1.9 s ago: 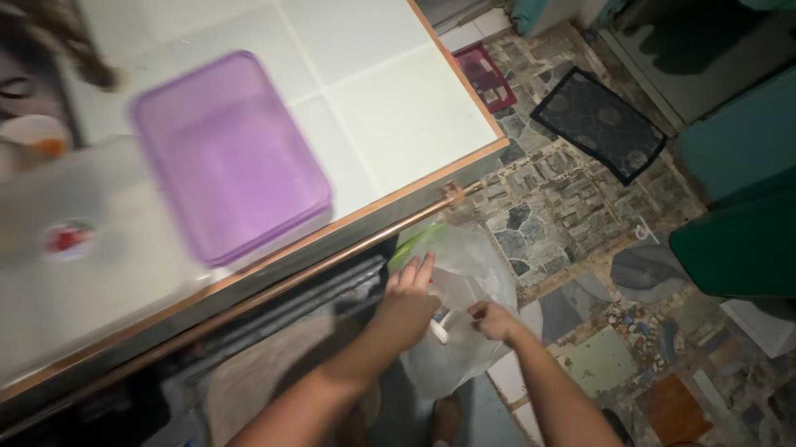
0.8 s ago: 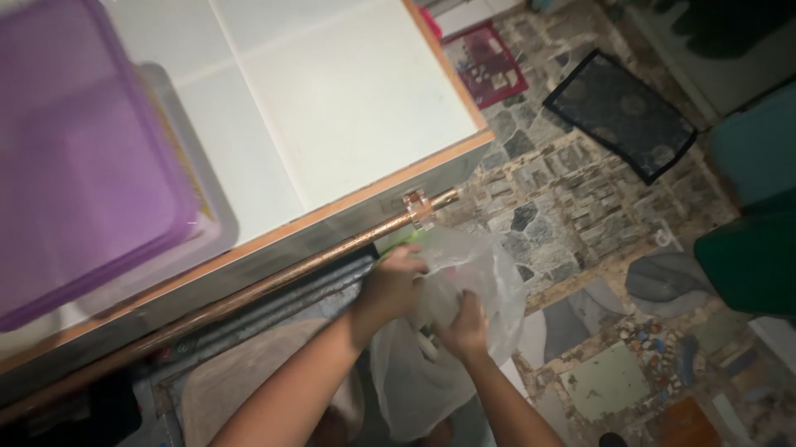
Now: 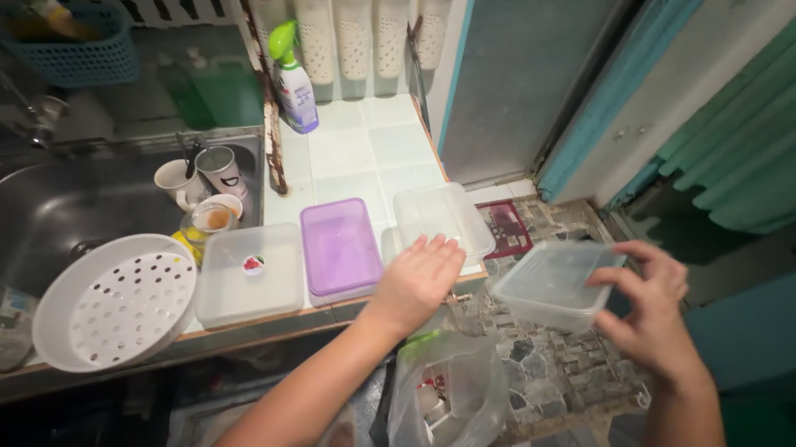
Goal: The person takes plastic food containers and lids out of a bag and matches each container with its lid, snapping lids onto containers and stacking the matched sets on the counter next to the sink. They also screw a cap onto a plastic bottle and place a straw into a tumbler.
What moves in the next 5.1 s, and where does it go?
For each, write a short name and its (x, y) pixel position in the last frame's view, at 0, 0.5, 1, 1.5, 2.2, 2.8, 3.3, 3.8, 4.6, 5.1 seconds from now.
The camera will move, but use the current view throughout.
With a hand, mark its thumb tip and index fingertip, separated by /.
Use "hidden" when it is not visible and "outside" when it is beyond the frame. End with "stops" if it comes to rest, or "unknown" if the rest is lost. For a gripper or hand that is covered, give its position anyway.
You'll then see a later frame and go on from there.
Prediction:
clear rectangular container: (442, 231) (418, 258) (417, 266) stops
clear rectangular lid: (443, 220) (420, 250) (420, 260) stops
clear rectangular container: (556, 294) (450, 161) (409, 187) (416, 196) stops
clear rectangular lid: (560, 276) (454, 149) (417, 182) (421, 189) stops
clear lidded container: hidden hidden hidden hidden hidden hidden (352, 120) (401, 145) (397, 159) (398, 165)
clear lidded container: hidden hidden hidden hidden hidden hidden (503, 137) (452, 84) (388, 126) (388, 126)
translucent plastic bag: (450, 391) (450, 391) (450, 391) (469, 406) (484, 434) (459, 364) stops
left hand: (446, 278)/(454, 254) (419, 304)/(424, 296) (373, 261)/(376, 246) (468, 393)/(468, 394) (491, 364)/(483, 363) (460, 393)/(464, 373) (311, 131)/(301, 134) (368, 146)/(364, 152) (363, 162)/(350, 153) (484, 342)/(489, 338)
right hand: (602, 310)/(601, 280) (456, 186)/(465, 157) (420, 201)/(408, 191) (527, 397)/(508, 379) (481, 404)/(500, 381) (536, 441)/(554, 391) (504, 191)/(545, 167) (458, 128)/(474, 132) (440, 132)/(437, 116) (557, 389)/(536, 377)

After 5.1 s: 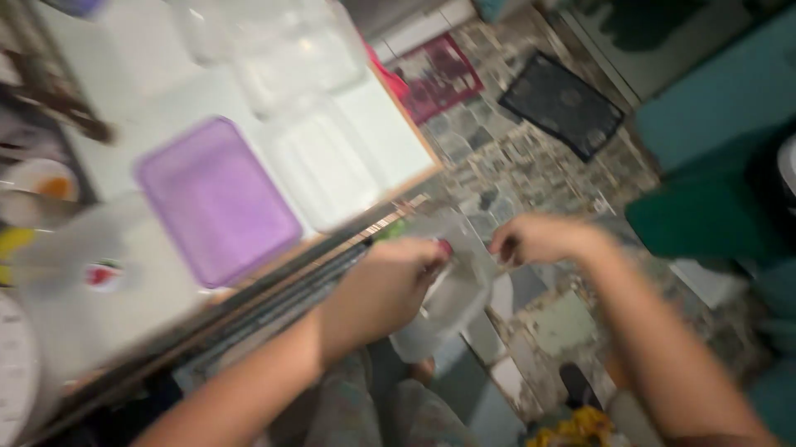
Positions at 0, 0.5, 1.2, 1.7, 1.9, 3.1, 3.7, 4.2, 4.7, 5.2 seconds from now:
clear rectangular container: hidden (452, 302) (461, 305) (431, 250) outside hidden hidden (139, 95) stops
clear rectangular lid: hidden hidden hidden (433, 238) outside hidden hidden (133, 84) stops
translucent plastic bottle: hidden hidden hidden hidden hidden hidden hidden (458, 264) (315, 223) (162, 228)
orange bottle cap: hidden hidden hidden hidden hidden hidden hidden (430, 234) (250, 135) outside
translucent plastic bag: (448, 288) (433, 297) (437, 306) (417, 332) (417, 332) (434, 287) (433, 287) (358, 272) stops
left hand: (433, 276)/(438, 267) (440, 362)/(444, 355) (443, 379)/(444, 375) (374, 278)/(348, 251) outside (404, 338)/(414, 324) (395, 353)/(387, 352) (421, 306)/(411, 287) (245, 218)/(212, 61) outside
right hand: (521, 261)/(497, 253) (455, 333)/(453, 334) (436, 313)/(434, 305) (478, 213)/(471, 167) (302, 146)/(294, 84) (428, 306)/(429, 289) (402, 302)/(417, 276) (482, 256)/(463, 259) (344, 232)/(258, 195) (44, 251)/outside

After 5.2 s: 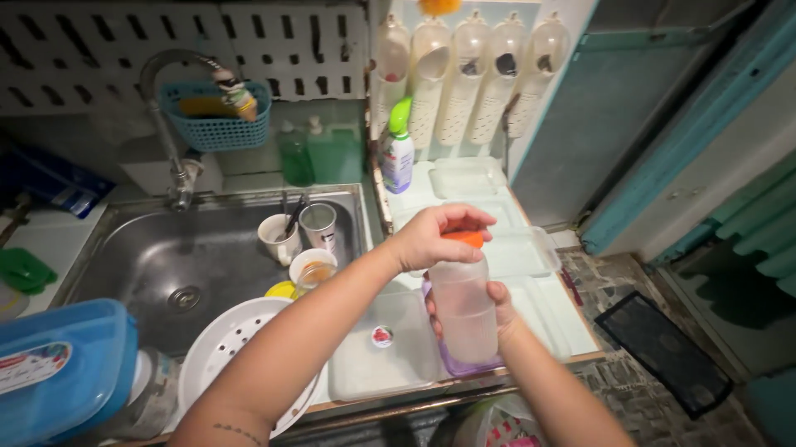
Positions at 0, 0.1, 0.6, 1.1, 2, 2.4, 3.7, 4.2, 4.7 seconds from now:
clear square container: (383, 351) (383, 351) (383, 351) (383, 351) (383, 351) (383, 351) (383, 351) (388, 366) (385, 372)
translucent plastic bottle: (464, 308) (452, 278) (446, 273) (387, 197) (400, 245) (389, 258) stops
orange bottle cap: (463, 237) (450, 218) (398, 253) (276, 220) (384, 285) stops
left hand: (478, 257)/(493, 224) (465, 238)/(470, 214) (370, 289)/(413, 231) (286, 229)/(275, 208) (380, 299)/(371, 255) (347, 279)/(355, 260) (323, 376)/(330, 374) (325, 375)/(340, 370) (335, 368)/(342, 364)
right hand: (491, 291)/(426, 280) (449, 277)/(423, 248) (436, 270)/(404, 251) (369, 221)/(388, 172) (394, 262)/(406, 220) (395, 279)/(428, 210) (395, 414)/(391, 396) (363, 414)/(351, 382) (363, 413)/(351, 382)

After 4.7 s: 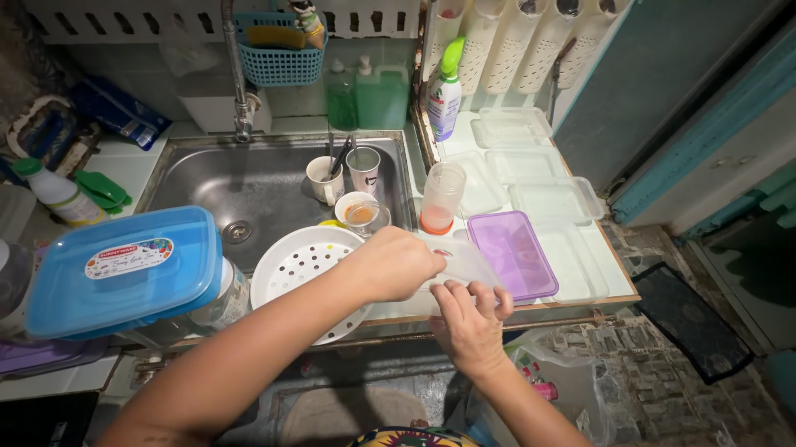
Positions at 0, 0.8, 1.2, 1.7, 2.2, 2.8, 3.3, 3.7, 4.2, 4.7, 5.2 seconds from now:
purple lid: (512, 255) (512, 255) (512, 255) (512, 255) (496, 255) (507, 243) (515, 248) (617, 217) (427, 284) (453, 279) (453, 279)
deep clear rectangular container: (511, 264) (511, 264) (511, 264) (511, 264) (486, 263) (494, 251) (493, 271) (489, 284) (432, 252) (438, 258) (486, 229)
clear square lid with sticker: (458, 266) (296, 230) (311, 293) (316, 284) stops
clear square container: (455, 286) (436, 192) (316, 255) (310, 276) (323, 272) stops
clear rectangular container: (572, 261) (572, 261) (572, 261) (572, 261) (572, 261) (572, 261) (572, 261) (572, 261) (572, 261) (572, 261) (522, 269)
clear rectangular lid: (575, 255) (575, 255) (575, 255) (575, 255) (575, 255) (575, 255) (575, 255) (575, 255) (575, 255) (575, 255) (524, 261)
left hand: (422, 270)/(427, 268) (258, 249)/(237, 220) (267, 331)/(264, 311) (296, 320)/(294, 293) (483, 306)/(490, 292) (504, 304)/(496, 292) (472, 286)/(459, 268) (439, 292)/(440, 268) (393, 283)/(382, 245) (389, 281)/(384, 279) (505, 315)/(510, 310)
right hand: (441, 313)/(435, 283) (437, 262)/(443, 243) (341, 306)/(312, 295) (439, 308)/(429, 263) (511, 326)/(506, 270) (514, 306)/(518, 264) (517, 299)/(510, 275) (633, 235)/(676, 201) (451, 305)/(461, 299) (521, 298)/(530, 270) (528, 328)/(533, 291)

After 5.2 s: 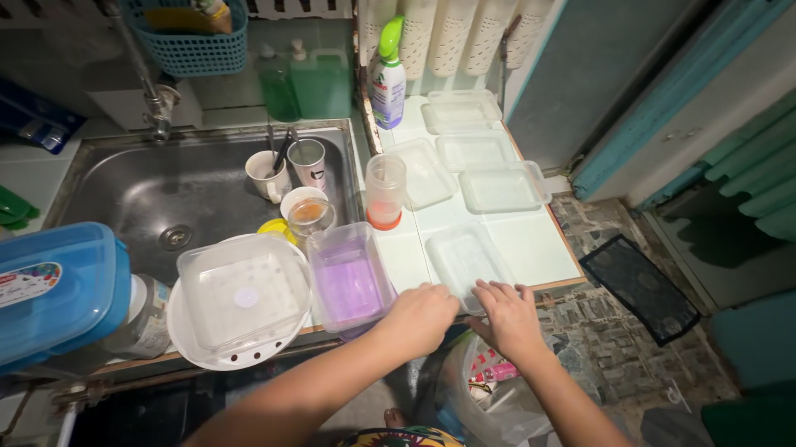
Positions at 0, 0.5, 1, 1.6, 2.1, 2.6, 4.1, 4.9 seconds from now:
clear rectangular container: (468, 263) (474, 260) (482, 257) (468, 256) (474, 251) (518, 266) (423, 267) (404, 255)
clear rectangular lid: (469, 256) (476, 253) (480, 250) (455, 254) (456, 257) (447, 273) (405, 264) (405, 264)
clear rectangular container: (504, 190) (504, 190) (504, 190) (504, 190) (504, 190) (504, 190) (511, 192) (453, 233)
clear rectangular lid: (507, 185) (507, 185) (507, 185) (507, 185) (507, 185) (507, 185) (516, 186) (463, 229)
left hand: (442, 319)/(447, 312) (498, 310)/(498, 285) (457, 294)/(477, 253) (428, 284)/(454, 226) (440, 254)/(448, 223) (408, 259)/(425, 228) (431, 263)/(429, 237) (479, 273)/(436, 180)
right hand: (473, 324)/(477, 287) (476, 303)/(543, 284) (458, 290)/(528, 231) (458, 296)/(486, 220) (468, 312)/(451, 250) (514, 311)/(515, 254) (493, 225)/(505, 206) (488, 274)/(495, 260)

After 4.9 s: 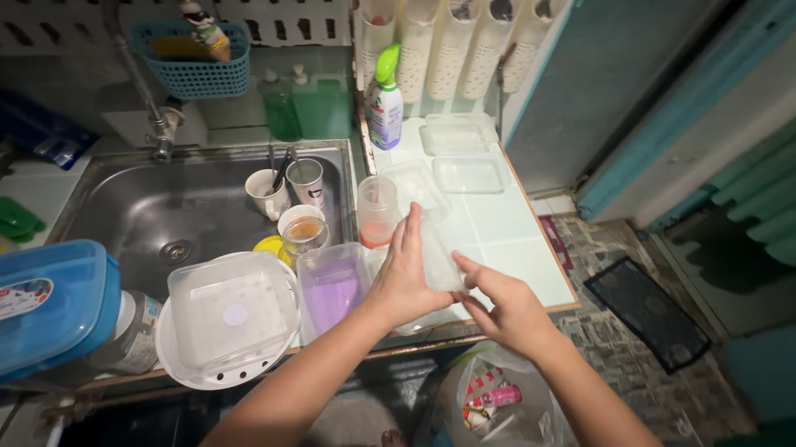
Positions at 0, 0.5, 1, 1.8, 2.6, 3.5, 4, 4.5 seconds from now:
clear rectangular container: (432, 257) (426, 289) (418, 270) (483, 279) (520, 270) stops
clear rectangular lid: (439, 253) (444, 288) (469, 244) (488, 284) (500, 291) stops
clear rectangular container: (417, 190) (417, 190) (417, 190) (417, 190) (417, 190) (506, 148) (564, 223) (570, 223)
clear rectangular lid: (418, 185) (418, 185) (418, 185) (418, 185) (418, 185) (516, 142) (580, 219) (605, 206)
left hand: (455, 299)/(410, 204) (426, 319)/(440, 243) (418, 307)/(421, 222) (498, 304)/(468, 301) (458, 288)/(437, 247) (506, 227)/(475, 170) (562, 255)/(574, 186) (574, 260)/(582, 181)
right hand: (465, 300)/(471, 286) (440, 336)/(445, 283) (498, 269)/(508, 258) (514, 308)/(517, 299) (495, 240)/(493, 235) (522, 219)/(535, 216) (587, 269)/(569, 204) (623, 225)/(625, 216)

